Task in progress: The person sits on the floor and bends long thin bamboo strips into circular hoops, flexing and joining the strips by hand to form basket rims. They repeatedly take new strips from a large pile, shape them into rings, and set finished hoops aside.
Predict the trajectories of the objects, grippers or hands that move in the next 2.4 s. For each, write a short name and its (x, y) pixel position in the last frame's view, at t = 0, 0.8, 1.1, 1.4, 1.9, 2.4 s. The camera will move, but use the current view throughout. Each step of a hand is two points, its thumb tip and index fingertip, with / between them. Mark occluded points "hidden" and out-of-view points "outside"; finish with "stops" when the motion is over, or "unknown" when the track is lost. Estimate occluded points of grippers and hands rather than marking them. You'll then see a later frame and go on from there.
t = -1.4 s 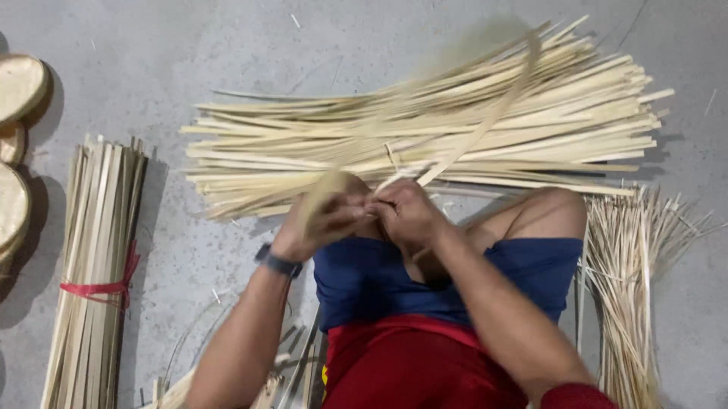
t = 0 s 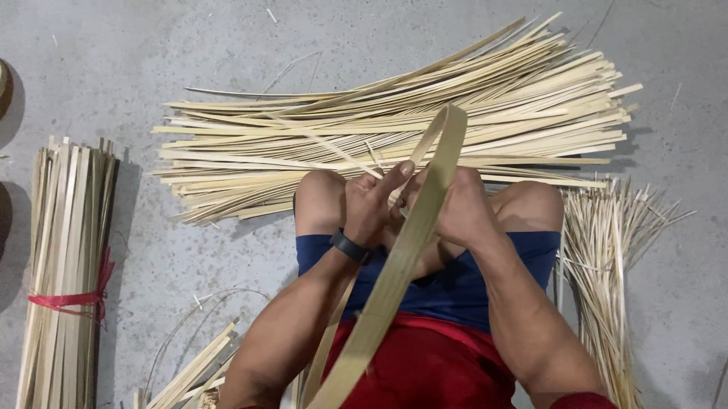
bamboo hoop: (395, 256) (426, 205) (423, 204) (418, 202) (395, 111) (442, 251)
thin bamboo binding strip: (336, 151) (438, 284) (385, 262) (407, 273) (491, 168) (353, 218)
left hand: (402, 165)/(397, 192) (395, 186)/(402, 173) (386, 177)/(398, 165) (385, 176)/(391, 161) (356, 157)/(355, 143) (389, 148)/(398, 199)
right hand: (407, 197)/(414, 196) (412, 185)/(413, 205) (381, 320)/(407, 321) (422, 337)/(435, 346) (681, 200)/(657, 182) (401, 199)/(427, 182)

